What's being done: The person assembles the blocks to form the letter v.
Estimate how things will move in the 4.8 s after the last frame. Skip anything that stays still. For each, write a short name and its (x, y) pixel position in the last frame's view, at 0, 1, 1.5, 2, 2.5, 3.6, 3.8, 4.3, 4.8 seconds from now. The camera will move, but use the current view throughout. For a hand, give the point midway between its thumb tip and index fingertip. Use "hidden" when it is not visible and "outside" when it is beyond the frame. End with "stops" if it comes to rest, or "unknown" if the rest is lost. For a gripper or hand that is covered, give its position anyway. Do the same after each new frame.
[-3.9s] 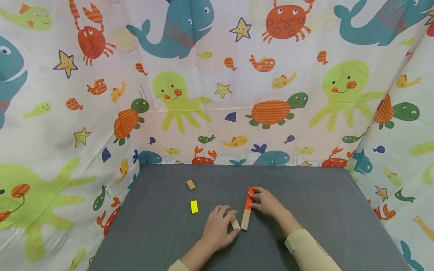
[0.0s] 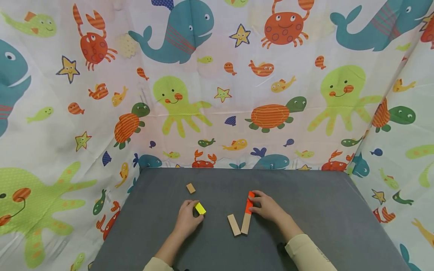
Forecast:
yellow block: (200, 209) (208, 204) (213, 203) (217, 202) (223, 203) (228, 207) stops
left hand: (203, 207) (211, 202) (216, 201) (220, 200) (226, 201) (231, 205) stops

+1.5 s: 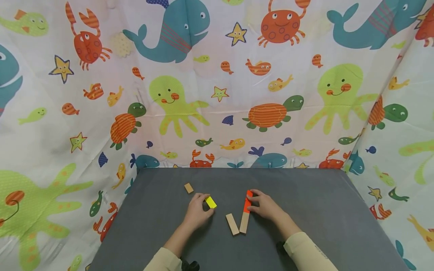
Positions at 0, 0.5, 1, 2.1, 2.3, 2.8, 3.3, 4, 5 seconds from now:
yellow block: (211, 202) (215, 201) (221, 202) (226, 207) stops
left hand: (214, 201) (218, 199) (224, 200) (229, 205) (229, 205) (229, 206) (228, 206) (229, 203) (220, 199)

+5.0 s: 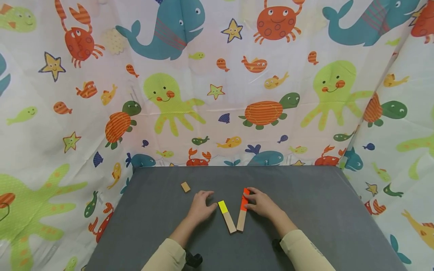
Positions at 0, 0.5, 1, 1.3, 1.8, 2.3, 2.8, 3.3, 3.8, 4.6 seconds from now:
left hand: (217, 197) (213, 196) (211, 196) (208, 196) (205, 195) (203, 195) (201, 193) (199, 190) (197, 187) (193, 188)

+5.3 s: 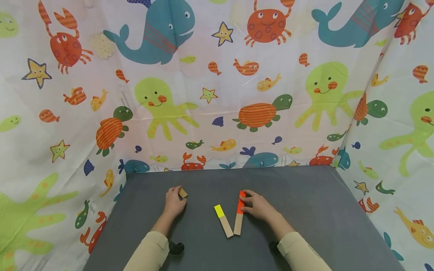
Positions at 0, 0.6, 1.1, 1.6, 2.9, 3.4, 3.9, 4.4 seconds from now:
short wooden block: (182, 193) (185, 195) (191, 195) (195, 196) (202, 197) (207, 196) (210, 197) (212, 198)
left hand: (186, 191) (188, 194) (194, 194) (197, 194) (205, 196) (210, 195) (213, 195) (215, 196)

